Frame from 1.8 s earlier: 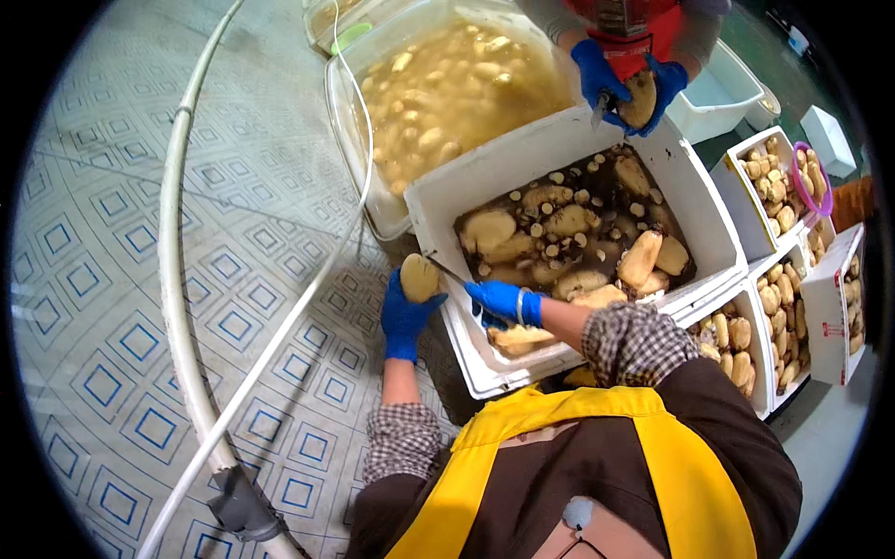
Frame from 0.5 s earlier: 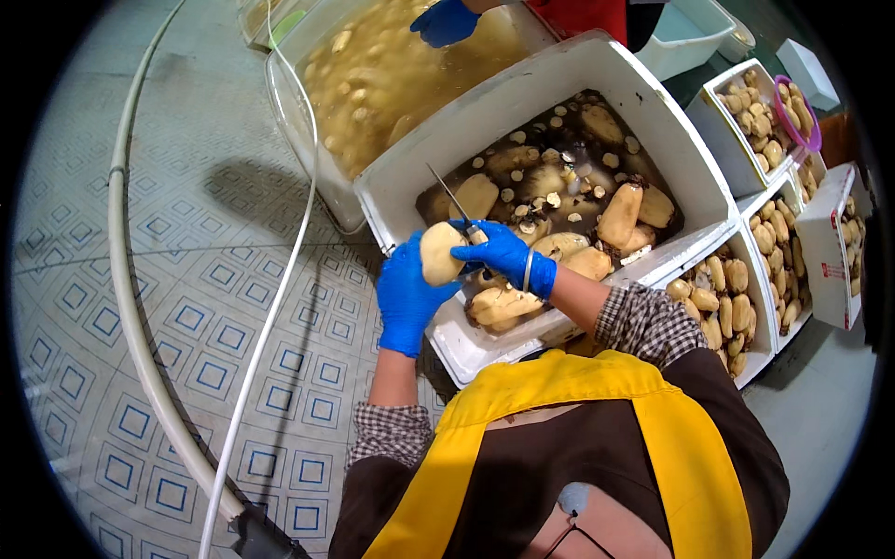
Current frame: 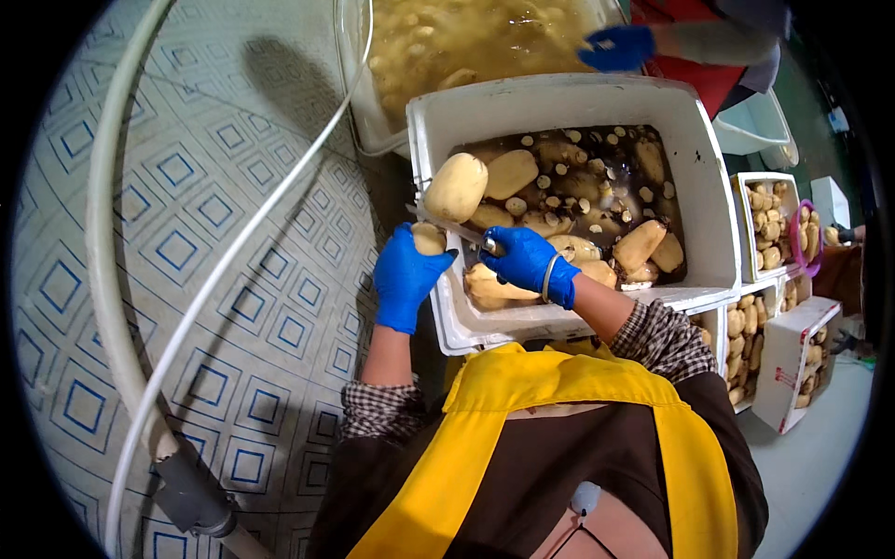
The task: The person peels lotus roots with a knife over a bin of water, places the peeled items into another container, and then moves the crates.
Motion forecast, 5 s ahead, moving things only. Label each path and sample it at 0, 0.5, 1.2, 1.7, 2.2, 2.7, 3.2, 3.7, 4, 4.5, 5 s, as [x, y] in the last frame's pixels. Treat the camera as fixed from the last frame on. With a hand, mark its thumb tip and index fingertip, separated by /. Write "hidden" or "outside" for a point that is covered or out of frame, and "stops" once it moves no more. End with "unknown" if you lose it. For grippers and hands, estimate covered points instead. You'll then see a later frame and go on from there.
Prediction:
metal paring knife: [468, 235] [454, 230] [462, 229] [449, 237] [488, 226] [506, 214] [561, 177] [516, 216] [518, 219] [595, 212] [565, 218]
small round lotus root segment: [428, 239] [426, 241] [431, 240] [440, 228] [483, 226] [500, 220] [526, 218] [507, 216] [518, 223] [404, 53] hidden
plump pale lotus root segment: [456, 189] [463, 189] [478, 191] [515, 166] [515, 166] [515, 166] [515, 166] [515, 166] [515, 166] [515, 166] [522, 169]
left hand: [453, 254]/[418, 230] [449, 256]/[420, 236] [447, 254]/[418, 230] [461, 256]/[446, 212] [501, 254]/[494, 218] [516, 240]/[502, 212] [550, 250]/[534, 175] [524, 236]/[521, 207] [533, 253]/[530, 217] [398, 48]/[413, 45] [518, 188]/[520, 147]
right hand: [482, 256]/[486, 249] [472, 259]/[479, 257] [481, 273]/[486, 279] [491, 252]/[486, 243] [527, 250]/[522, 249] [537, 246]/[536, 247] [545, 208]/[529, 216] [552, 235]/[548, 217] [551, 244]/[553, 241] [579, 242]/[576, 249] [577, 246]/[580, 247]

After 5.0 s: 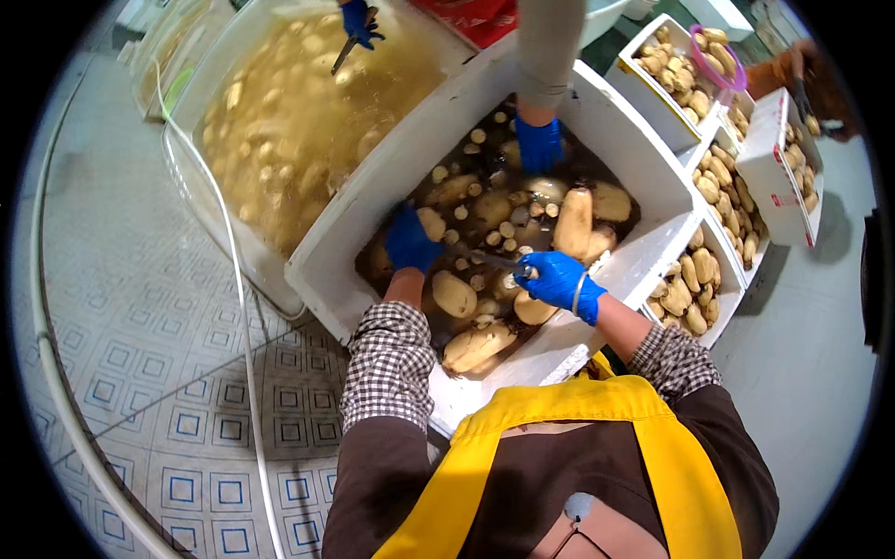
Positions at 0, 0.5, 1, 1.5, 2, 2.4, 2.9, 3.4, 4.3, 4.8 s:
metal paring knife: [489, 260] [466, 265] [476, 278] [466, 269] [484, 206] [464, 264] [470, 244] [476, 221] [503, 230] [518, 218]
plump pale lotus root segment: [424, 226] [445, 288] [460, 299] [460, 295] [456, 301] [459, 300] [469, 333] [446, 315] [332, 280] hidden
left hand: [434, 244]/[408, 207] [468, 297]/[438, 247] [476, 317]/[435, 281] [487, 306]/[440, 275] [475, 323]/[435, 269] [481, 320]/[466, 285] [493, 335]/[463, 290] [364, 325]/[418, 286] [288, 262]/[328, 231] [438, 262]/[447, 242]
right hand: [518, 279]/[521, 274] [506, 275]/[506, 270] [509, 299]/[510, 298] [504, 289]/[505, 281] [466, 258]/[452, 253] [499, 268]/[490, 259] [522, 267]/[520, 261] [476, 287]/[466, 267] [527, 256]/[520, 236] [532, 250]/[529, 239]

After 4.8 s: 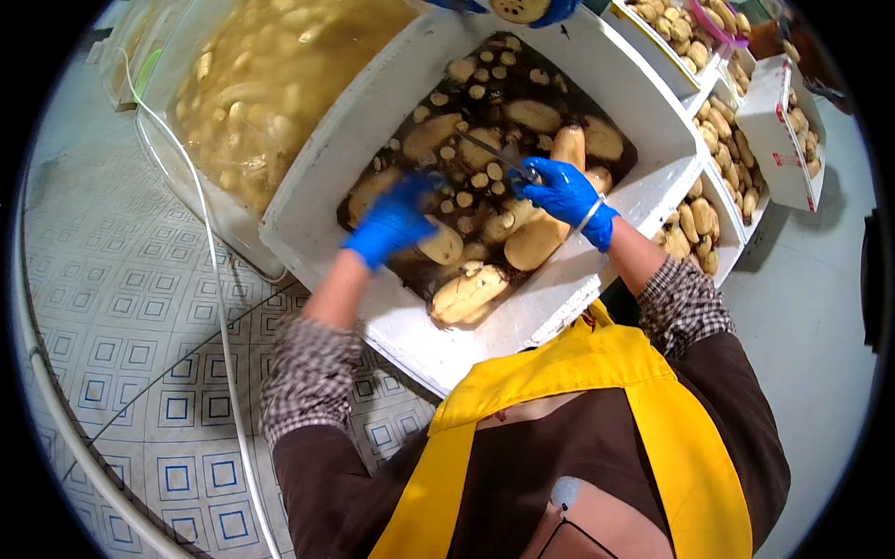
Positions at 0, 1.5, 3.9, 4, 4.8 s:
metal paring knife: [501, 157] [586, 207] [456, 243] [459, 232] [466, 203]
tapered tan lotus root: hidden hidden [411, 255] [413, 256] [432, 277]
left hand: [416, 209]/[425, 186] [453, 263]/[440, 235] [387, 243]/[412, 219] [379, 250]/[408, 223] [464, 304]/[429, 256]
right hand: [517, 190]/[513, 179] [569, 222]/[557, 199] [440, 281]/[428, 227] [457, 253]/[445, 217] [496, 215]/[496, 209]

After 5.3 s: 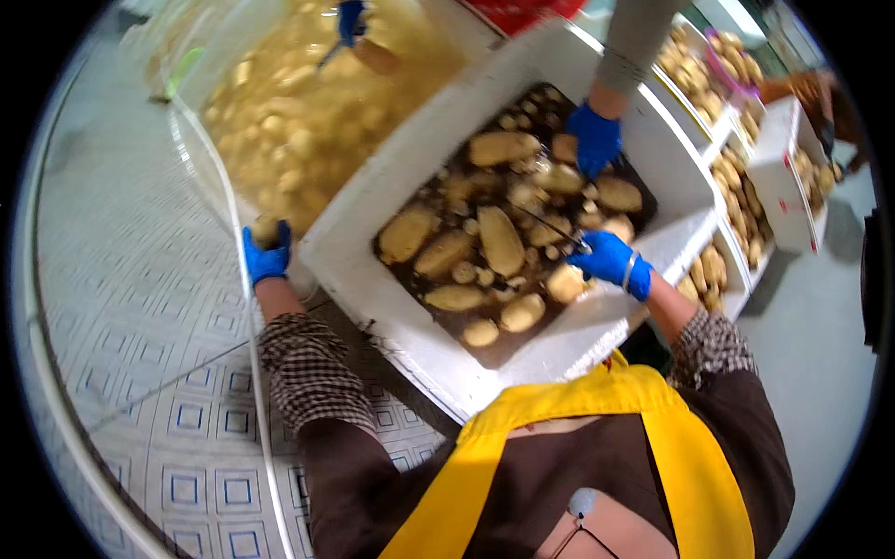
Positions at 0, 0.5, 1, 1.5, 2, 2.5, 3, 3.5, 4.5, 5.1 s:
metal paring knife: [552, 228] [559, 237] [508, 238] [508, 251] [507, 244] [505, 236] [520, 227] [498, 268] [586, 270] [574, 233]
oblong lotus root: [501, 240] [507, 241] [545, 290] [529, 294] [528, 276] [525, 313] [518, 292] [516, 281] hidden hidden
left hand: [287, 223]/[279, 218] [504, 224]/[474, 203] [532, 279]/[516, 245] [523, 287]/[515, 262] [541, 297]/[521, 244] [491, 270]/[496, 255] [498, 262]/[500, 250] [534, 289]/[505, 255] [239, 202]/[249, 188] [457, 314]/[454, 281]
right hand: [568, 260]/[572, 261] [551, 243]/[555, 236] [552, 250]/[546, 244] [548, 257]/[544, 249] [557, 262]/[556, 256] [497, 264]/[481, 242] [524, 265]/[516, 255] [540, 260]/[535, 257] [574, 277]/[572, 276] [589, 270]/[581, 260]

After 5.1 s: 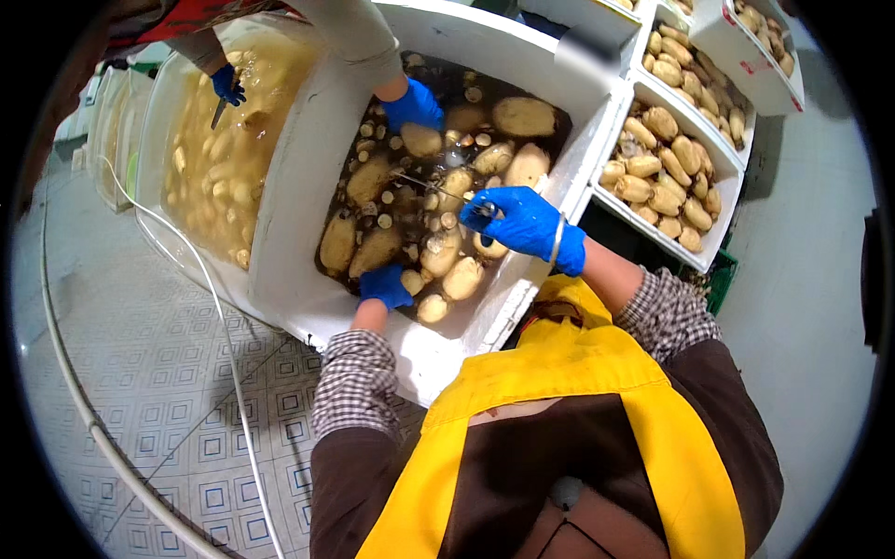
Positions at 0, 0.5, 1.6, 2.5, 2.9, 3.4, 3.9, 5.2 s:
metal paring knife: [447, 193] [370, 303] [327, 299] [712, 108] [709, 105] [485, 138] [501, 147] hidden
slender pointed lotus root: [406, 282] [308, 284] [340, 360] [662, 100] [663, 110] [470, 225] [451, 203] [442, 116]
left hand: [411, 297]/[400, 267] [341, 353]/[316, 347] [345, 354]/[309, 342] [415, 282]/[386, 258] [400, 312]/[371, 305] [416, 253]/[403, 241] [449, 261]/[432, 247] [397, 272]/[405, 248]
right hand: [479, 223]/[469, 216] [401, 332]/[405, 311] [348, 331]/[362, 328] [674, 126]/[671, 116] [680, 133]/[679, 118] [505, 212]/[492, 181] [489, 197]/[489, 185] [466, 111]/[454, 115]

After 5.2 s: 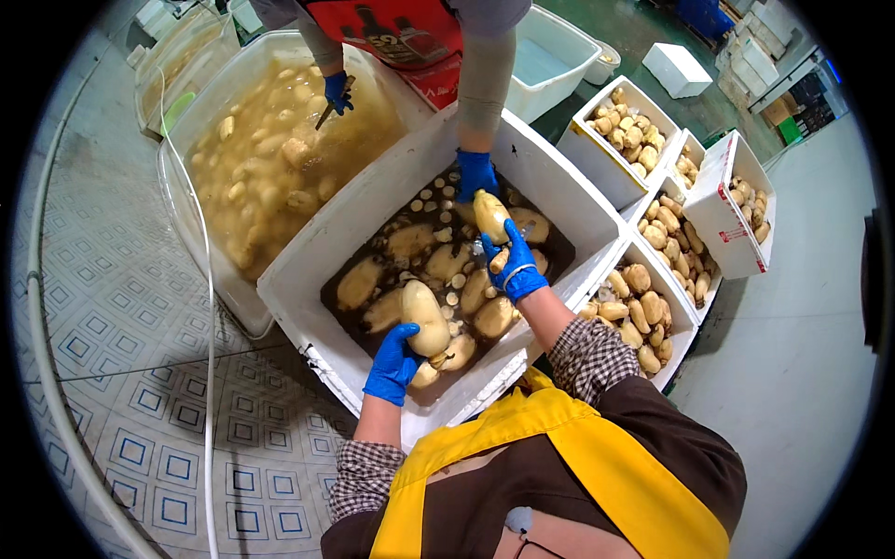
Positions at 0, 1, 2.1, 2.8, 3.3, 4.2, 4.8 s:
metal paring knife: hidden [428, 306] [457, 300] [485, 309] [483, 284] [479, 277] [447, 302]
smooth oval lotus root: [424, 317] [418, 327] [408, 316] [431, 334] [205, 279] hidden hidden
two-segment lotus root: hidden [419, 289] [419, 289] [419, 289] [419, 289] [433, 293] [438, 291]
left hand: [415, 326]/[422, 311] [441, 348]/[423, 315] [427, 323]/[406, 296] [453, 343]/[417, 304] [228, 256]/[214, 257] [426, 323]/[410, 302] [435, 334]/[425, 304]
right hand: [508, 221]/[495, 221] [458, 316]/[466, 308] [456, 317]/[451, 303] [484, 311]/[480, 306] [499, 311]/[504, 307] [495, 302]/[493, 290] [468, 316]/[467, 307]

